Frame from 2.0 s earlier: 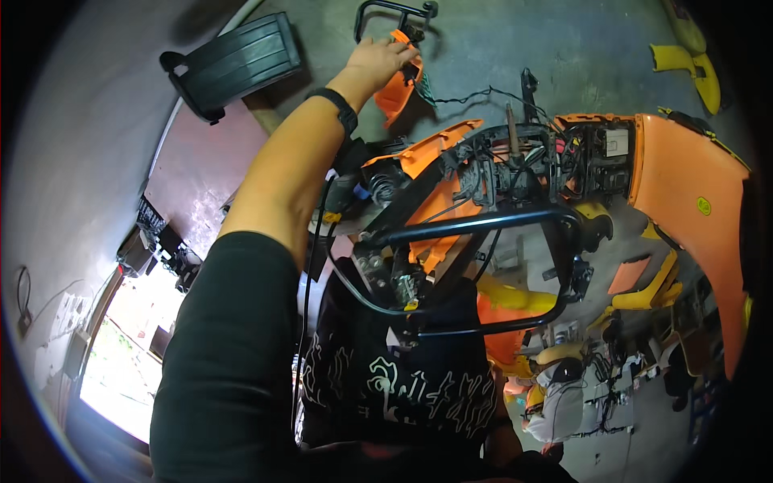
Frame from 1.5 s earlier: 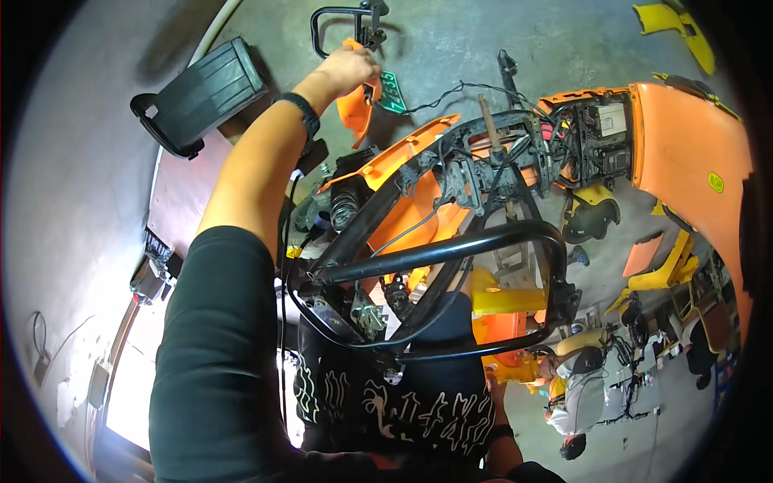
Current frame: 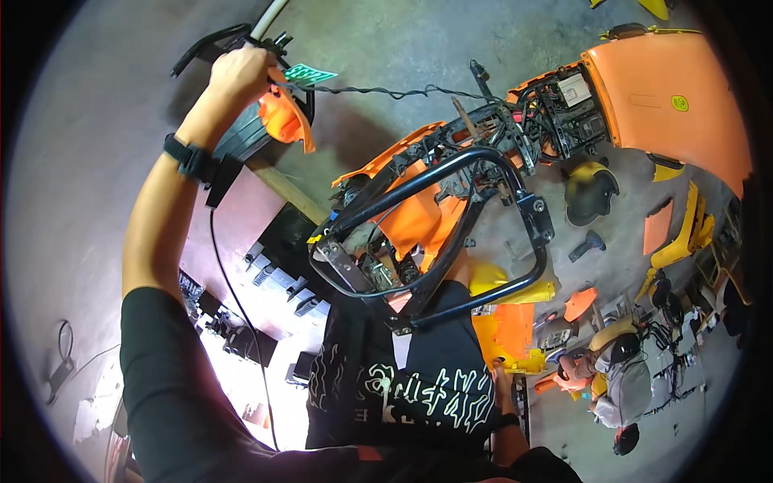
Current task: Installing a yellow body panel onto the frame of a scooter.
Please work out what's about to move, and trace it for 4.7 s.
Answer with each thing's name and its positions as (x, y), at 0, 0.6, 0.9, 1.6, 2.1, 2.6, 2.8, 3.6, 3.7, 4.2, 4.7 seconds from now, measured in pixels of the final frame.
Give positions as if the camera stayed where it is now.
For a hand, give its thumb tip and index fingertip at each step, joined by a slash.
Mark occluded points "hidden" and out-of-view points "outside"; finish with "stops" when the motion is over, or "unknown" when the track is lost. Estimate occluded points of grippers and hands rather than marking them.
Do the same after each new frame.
orange tail piece with black rack: (280, 106) (306, 272) (322, 286) (359, 295) (365, 272) (354, 276) stops
yellow and orange body panel: (510, 324) (517, 324) (518, 318) (541, 306) (541, 308) (544, 314) (560, 318) (643, 461) outside hidden hidden
left hand: (269, 75)/(268, 72) (286, 247)/(285, 241) (305, 259)/(301, 250) (346, 271)/(341, 271) (355, 246)/(352, 234) (298, 308)/(304, 298) (287, 337)/(288, 332) (297, 384)/(301, 357) (352, 453)/(361, 419) (469, 428)/(492, 395) (217, 465)/outside
right hand: (494, 363)/(499, 354) (498, 364)/(504, 354) (504, 356)/(511, 345) (535, 351)/(539, 342) (536, 352)/(538, 344) (549, 344)/(548, 341) (566, 347)/(568, 342) unknown

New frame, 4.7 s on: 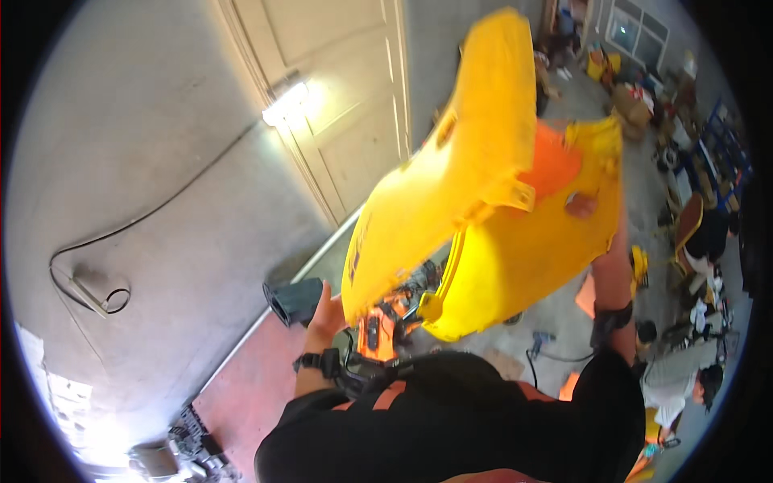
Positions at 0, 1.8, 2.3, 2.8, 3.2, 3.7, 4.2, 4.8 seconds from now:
yellow and orange body panel: (495, 199) (317, 244) (348, 233) (398, 247) (409, 271) (433, 285) (433, 295) (428, 282)
left hand: (325, 280)/(362, 285) (281, 222)/(276, 239) (335, 229)/(333, 242) (375, 247)/(373, 258) (415, 266)/(407, 270) (439, 298)/(436, 295) (429, 312)/(427, 308) (431, 279)/(425, 284)
right hand: (607, 180)/(590, 172) (527, 262)/(525, 264) (504, 265)/(502, 269) (476, 226)/(480, 235) (472, 248)/(479, 264) (438, 246)/(451, 254) (444, 257)/(452, 259) (437, 238)/(440, 241)

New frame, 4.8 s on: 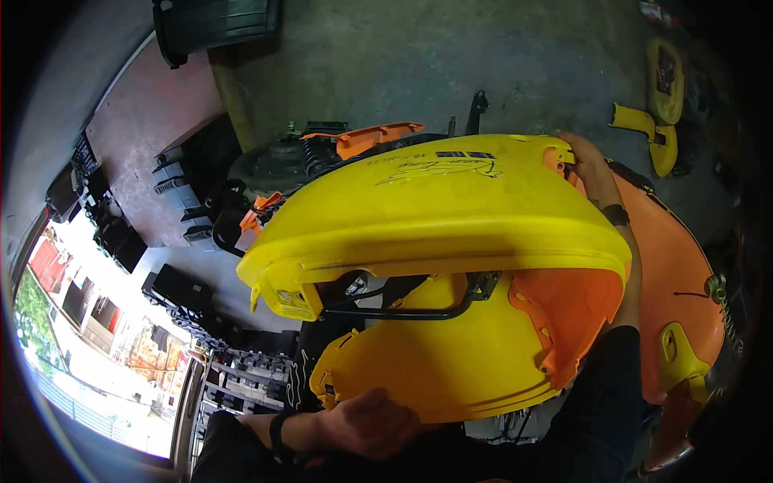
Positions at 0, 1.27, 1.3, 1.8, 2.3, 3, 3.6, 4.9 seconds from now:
yellow and orange body panel: (453, 260) (471, 228) (470, 229) (468, 226) (474, 224) (476, 200) (488, 203) (435, 242)
left hand: (417, 420)/(398, 421) (268, 249)/(296, 210) (266, 251)/(294, 213) (246, 224)/(263, 188) (261, 185)/(280, 145) (273, 145)/(296, 93) (308, 134)/(353, 82) (323, 192)/(316, 155)
right hand: (559, 130)/(556, 136) (523, 75)/(519, 85) (522, 75)/(517, 84) (511, 75)/(505, 78) (511, 77)/(504, 81) (510, 72)/(503, 76) (518, 84)/(511, 88) (514, 134)/(516, 133)

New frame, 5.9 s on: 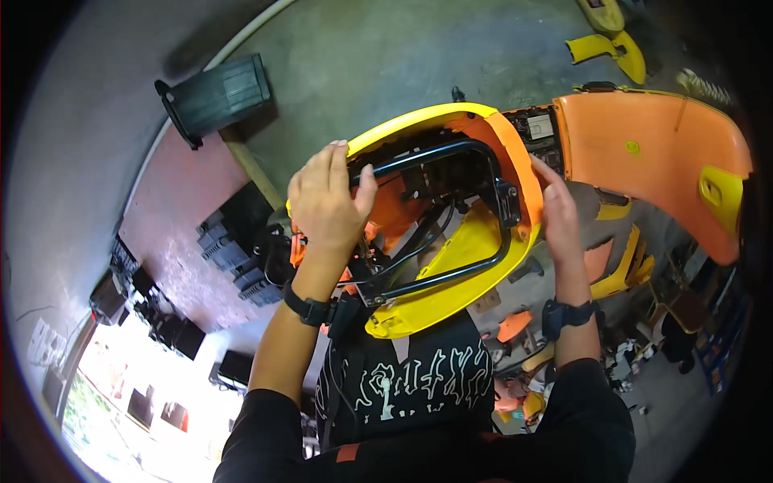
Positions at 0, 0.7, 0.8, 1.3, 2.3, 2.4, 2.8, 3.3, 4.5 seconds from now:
yellow and orange body panel: (435, 217) (423, 216) (422, 217) (428, 214) (439, 206) (437, 203) (443, 213) (437, 222) (438, 268)
left hand: (366, 167)/(343, 141) (383, 163)/(361, 137) (381, 162)/(361, 136) (381, 159)/(364, 130) (372, 170)/(357, 139) (368, 171)/(355, 139) (352, 174)/(347, 141) (295, 299)/(280, 289) (404, 293)/(387, 273)
right hand: (547, 185)/(536, 158) (518, 223)/(538, 189) (517, 228)/(537, 194) (509, 224)/(538, 193) (493, 225)/(529, 198) (490, 226)/(529, 199) (483, 232)/(527, 200) (527, 214)/(543, 187) (505, 245)/(507, 231)

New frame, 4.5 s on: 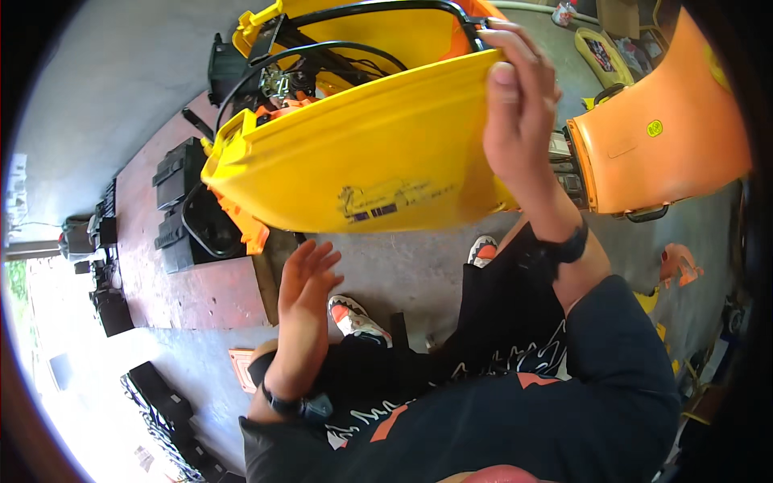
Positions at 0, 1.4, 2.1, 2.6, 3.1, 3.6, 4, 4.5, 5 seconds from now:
yellow and orange body panel: (380, 145) (378, 103) (389, 110) (380, 122) (374, 114) (371, 111) (365, 118) (367, 116) (372, 113)
left hand: (327, 271)/(316, 239) (384, 238)/(383, 233) (416, 207)/(415, 195) (402, 212)/(401, 193) (438, 220)/(435, 203) (448, 218)/(436, 197) (447, 213)/(448, 205) (450, 216)/(452, 208) (458, 218)/(457, 205)
right hand: (494, 69)/(488, 37) (528, 146)/(527, 146) (534, 157)/(534, 166) (516, 183)/(529, 178) (511, 178)/(517, 184) (511, 179)/(512, 189) (508, 182)/(507, 192) (512, 181)/(509, 190) (519, 190)/(501, 201)

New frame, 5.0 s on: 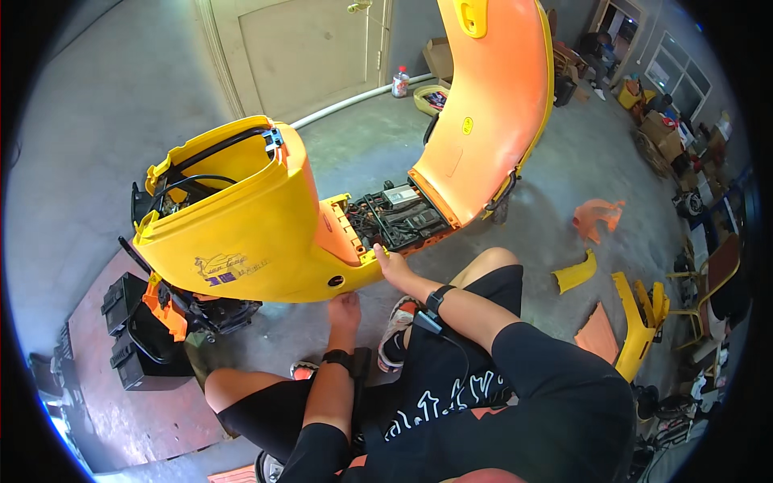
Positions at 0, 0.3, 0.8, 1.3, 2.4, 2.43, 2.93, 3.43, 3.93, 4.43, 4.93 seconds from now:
yellow and orange body panel: (248, 229) (256, 223) (254, 228) (246, 232) (263, 218) (262, 218) (261, 230) (256, 247) (259, 244) (266, 230) (247, 244)
left hand: (346, 293)/(342, 283) (346, 295)/(343, 279) (318, 304)/(327, 285) (296, 281)/(315, 279) (317, 275)/(339, 275) (318, 276)/(339, 276) (318, 292)/(325, 285) (324, 291)/(325, 282) (314, 277)/(330, 272) (319, 278)/(335, 275) (312, 277)/(332, 274)
right hand: (377, 245)/(374, 262) (378, 245)/(379, 261) (384, 243)/(381, 261) (382, 244)/(382, 265) (391, 233)/(389, 252) (391, 233)/(389, 252) (384, 233)/(382, 252) (391, 236)/(393, 256) (393, 236)/(396, 256) stops

